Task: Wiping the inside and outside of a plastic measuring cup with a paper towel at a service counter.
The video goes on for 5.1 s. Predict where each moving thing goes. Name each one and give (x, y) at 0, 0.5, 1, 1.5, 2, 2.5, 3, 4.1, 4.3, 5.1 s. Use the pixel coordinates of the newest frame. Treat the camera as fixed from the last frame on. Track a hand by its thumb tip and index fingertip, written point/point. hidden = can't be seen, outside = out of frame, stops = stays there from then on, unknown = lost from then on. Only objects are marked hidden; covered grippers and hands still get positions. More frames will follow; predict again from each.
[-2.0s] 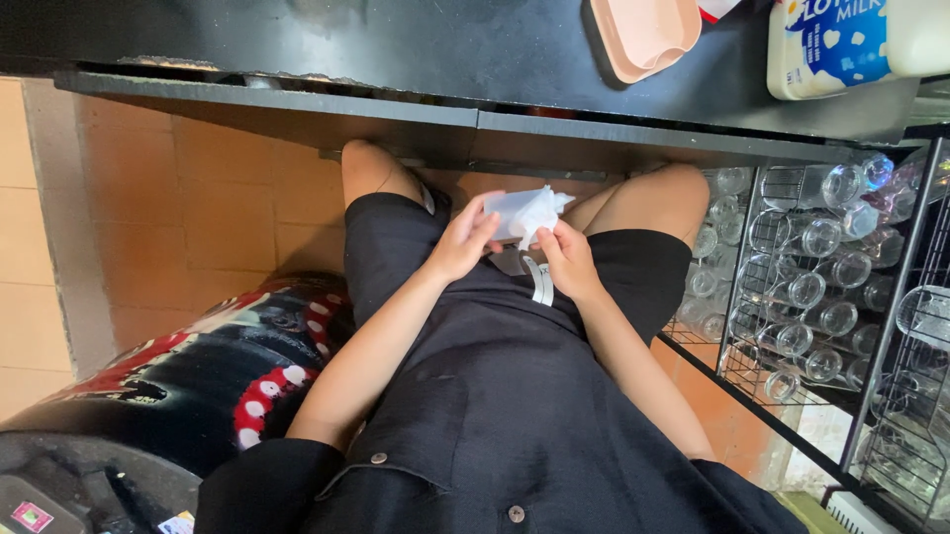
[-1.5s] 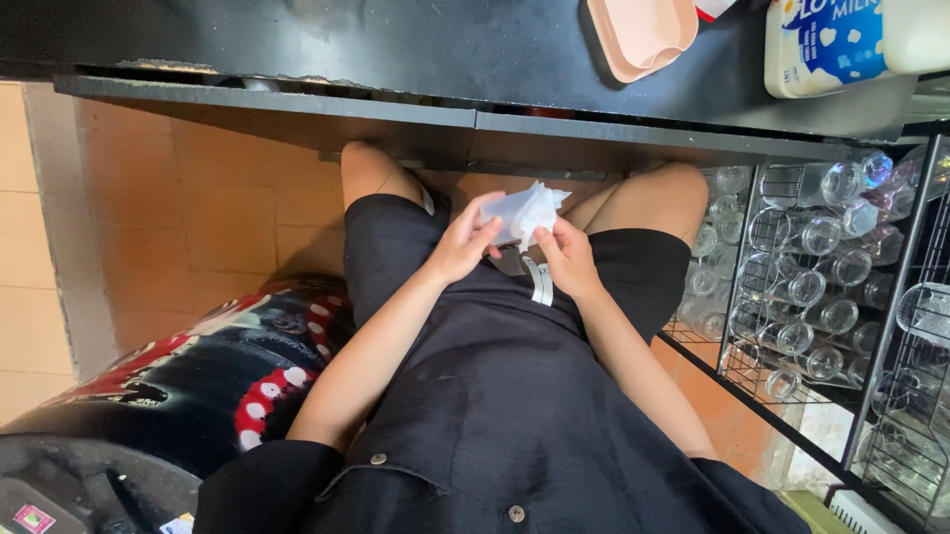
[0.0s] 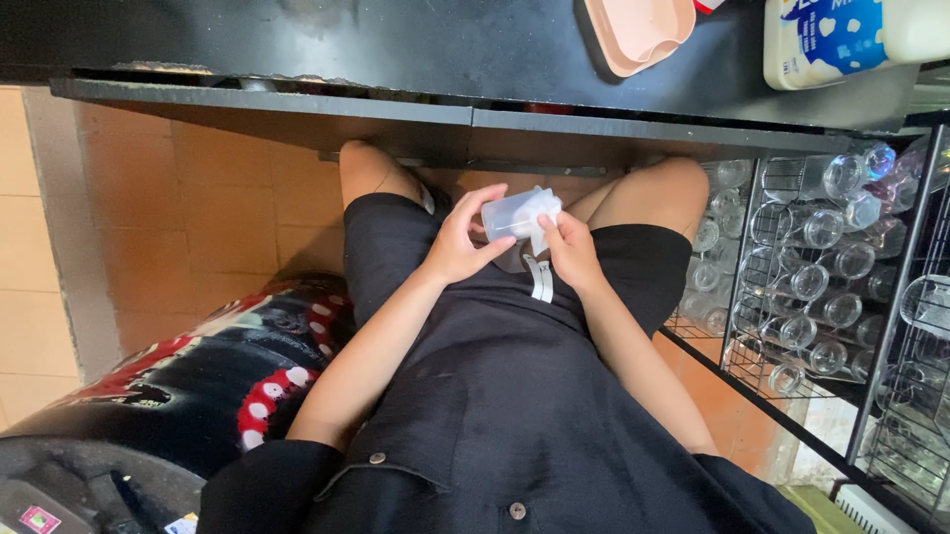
translucent plastic measuring cup: (515, 217) (521, 211) (509, 232) (527, 234) (519, 215) stops
white paper towel: (540, 217) (544, 210) (526, 239) (534, 240) (543, 209) stops
left hand: (511, 241)/(502, 188) (509, 237)/(505, 186) (484, 206)/(507, 210) (495, 219)/(511, 196) (513, 246)/(508, 192) (512, 240)/(506, 186) (516, 242)/(512, 191) (512, 238)/(507, 188) (504, 223)/(505, 189) (505, 226)/(500, 186)
right hand: (542, 219)/(531, 224) (548, 216)/(534, 219) (529, 255)/(516, 244) (547, 232)/(527, 221) (545, 221)/(538, 220) (543, 219)/(531, 215) (559, 212)/(537, 220) (552, 215)/(536, 219) stops

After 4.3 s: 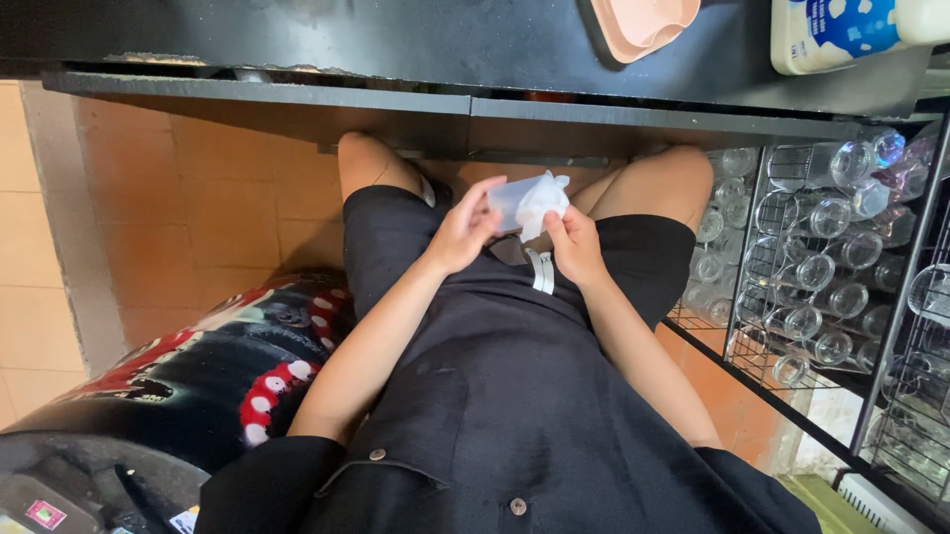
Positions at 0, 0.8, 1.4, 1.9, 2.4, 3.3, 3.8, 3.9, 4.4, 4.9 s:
translucent plastic measuring cup: (522, 203) (521, 204) (528, 214) (521, 205) (525, 202) (513, 206) (521, 202) (521, 200) (512, 227) (521, 239)
white paper towel: (542, 203) (545, 203) (555, 211) (544, 204) (543, 207) (530, 216) (539, 203) (538, 203) (539, 235) (521, 252)
left hand: (503, 217)/(504, 182) (504, 219)/(499, 178) (506, 245)/(522, 207) (496, 213)/(502, 198) (507, 233)/(510, 183) (505, 219)/(497, 179) (511, 230)/(504, 180) (510, 226)/(505, 181) (478, 195)/(509, 213) (497, 203)/(509, 218)
right hand: (549, 213)/(534, 213) (553, 208)/(536, 209) (569, 197)/(544, 206) (545, 212)/(534, 215) (548, 207)/(534, 213) (534, 219)/(523, 215) (542, 208)/(532, 205) (544, 208)/(533, 203) (539, 257)/(522, 234) (540, 278)/(512, 262)

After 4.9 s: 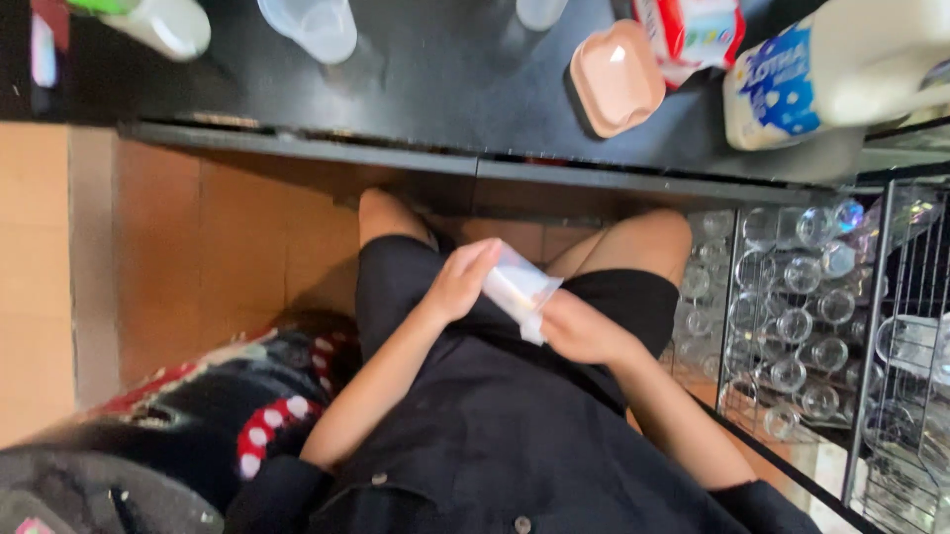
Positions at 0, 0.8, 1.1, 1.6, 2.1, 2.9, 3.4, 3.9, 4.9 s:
translucent plastic measuring cup: (518, 283) (484, 227) (515, 257) (508, 304) (518, 277) (511, 275) (499, 276) (523, 295) (517, 308)
white paper towel: (518, 295) (599, 237) (541, 218) (535, 297) (546, 261) (549, 269) (520, 263) (578, 263) (539, 337)
left hand: (497, 250)/(507, 265) (471, 252)/(484, 214) (522, 291)/(519, 250) (495, 320)/(481, 300) (510, 249)/(515, 260) (496, 271)/(497, 283) (511, 280)/(501, 289) (498, 270)/(506, 292) (514, 319)/(516, 307)
right hand: (535, 320)/(509, 304) (587, 262)/(584, 239) (545, 265)/(539, 224) (539, 302)/(510, 273) (503, 299)/(529, 250) (613, 294)/(532, 232) (505, 321)/(505, 262) (599, 253)/(586, 240) (519, 332)/(495, 314)

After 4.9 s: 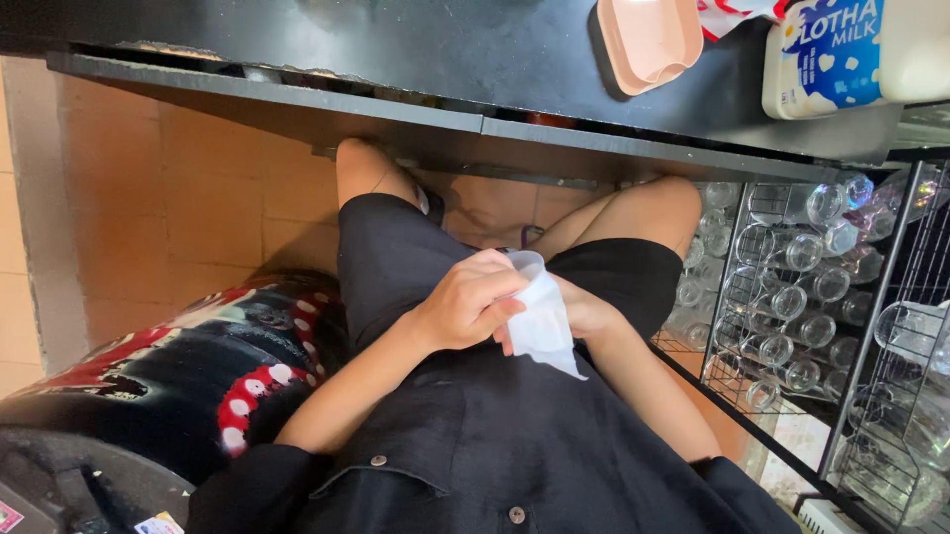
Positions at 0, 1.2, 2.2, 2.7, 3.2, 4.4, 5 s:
translucent plastic measuring cup: (524, 289) (521, 285) (520, 273) (529, 302) (547, 268) (525, 258) (533, 273)
white paper towel: (545, 319) (570, 266) (556, 271) (565, 255) (621, 262) (541, 275) (565, 288)
left hand: (524, 305)/(524, 290) (525, 302)/(517, 293) (517, 280)/(509, 282) (494, 272)/(516, 287) (531, 291)/(535, 276) (524, 276)/(536, 222) (534, 312)/(515, 226)
right hand: (524, 314)/(497, 292) (543, 277)/(549, 229) (505, 312)/(524, 256) (566, 260)/(508, 236) (641, 272)/(610, 197) (536, 278)/(550, 263) (567, 303)/(537, 272)

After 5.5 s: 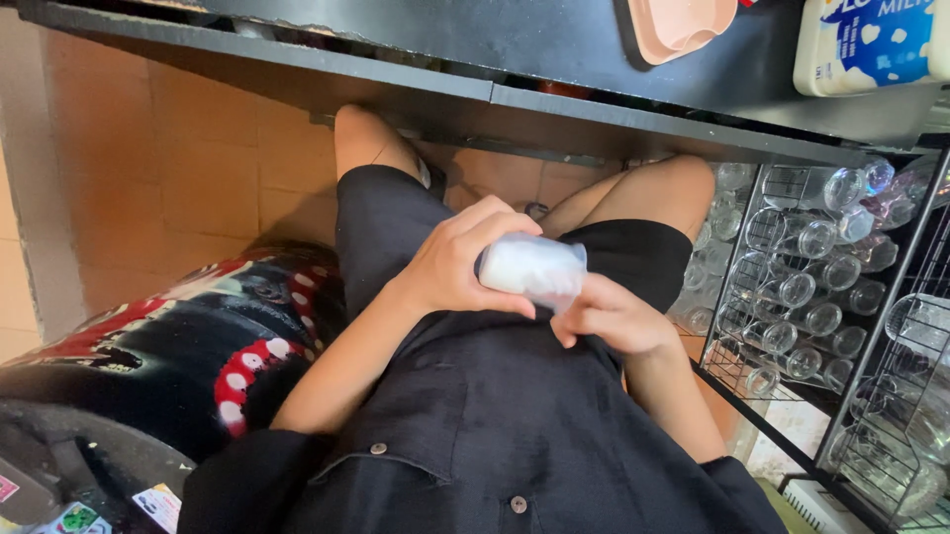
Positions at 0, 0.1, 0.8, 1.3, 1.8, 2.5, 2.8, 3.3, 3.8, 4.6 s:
translucent plastic measuring cup: (533, 270) (537, 258) (514, 257) (541, 269) (559, 258) (505, 248) (533, 255) (518, 282) (521, 271) (514, 255)
white paper towel: (527, 268) (525, 260) (522, 271) (544, 285) (556, 253) (677, 184) (640, 225) (562, 240) (565, 259) (567, 235)
left hand: (533, 314)/(534, 229) (535, 293)/(537, 227) (512, 269)/(516, 228) (529, 310)/(537, 223) (548, 286)/(552, 222) (503, 308)/(513, 209) (529, 307)/(521, 222) (513, 307)/(518, 260) (525, 309)/(519, 230) (523, 280)/(504, 218)
right hand: (565, 321)/(542, 325) (587, 312)/(537, 272) (509, 330)/(503, 269) (539, 365)/(528, 279) (560, 299)/(536, 277) (692, 233)/(675, 224) (625, 247)/(629, 238) (570, 264)/(567, 240) (553, 257)/(546, 243) (620, 232)/(539, 203)

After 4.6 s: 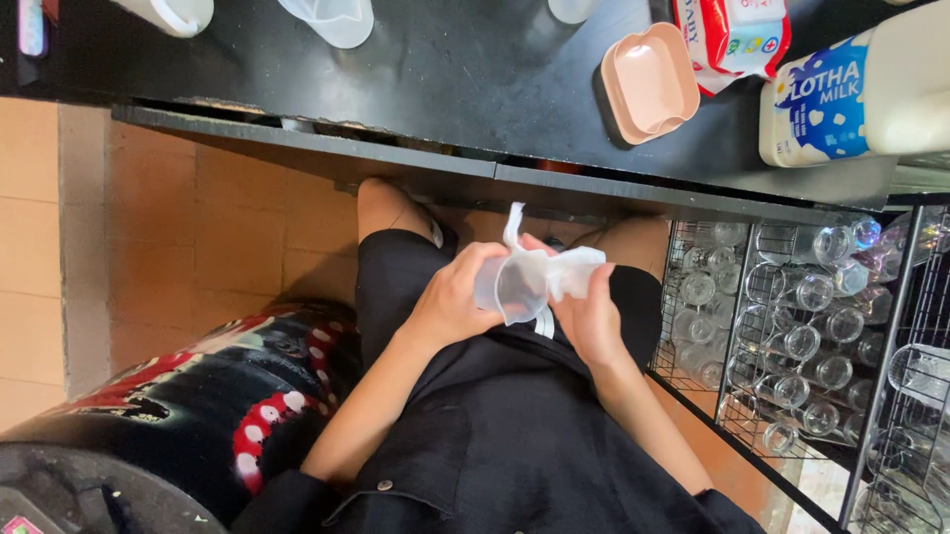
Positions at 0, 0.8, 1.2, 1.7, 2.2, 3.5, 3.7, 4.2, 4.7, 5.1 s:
translucent plastic measuring cup: (512, 286) (518, 312) (519, 290) (531, 288) (524, 291) (528, 312) (521, 291) (531, 290) (523, 275) (514, 278)
white paper towel: (561, 267) (535, 295) (556, 267) (564, 260) (568, 274) (576, 306) (575, 263) (574, 259) (601, 264) (549, 273)
left hand: (522, 310)/(502, 253) (526, 355)/(520, 293) (529, 323)/(518, 251) (511, 321)/(511, 250) (505, 322)/(506, 255) (506, 285)/(522, 313) (503, 298)/(515, 261) (513, 320)/(510, 262) (526, 317)/(522, 252) (522, 313)/(516, 253)
right hand: (608, 262)/(535, 239) (534, 299)/(526, 280) (550, 284)/(546, 270) (552, 284)/(544, 278) (564, 282)/(549, 288) (564, 290)/(562, 269) (563, 280)/(562, 267) (561, 282)/(555, 281) (566, 275)/(566, 256) (553, 292)/(547, 278)

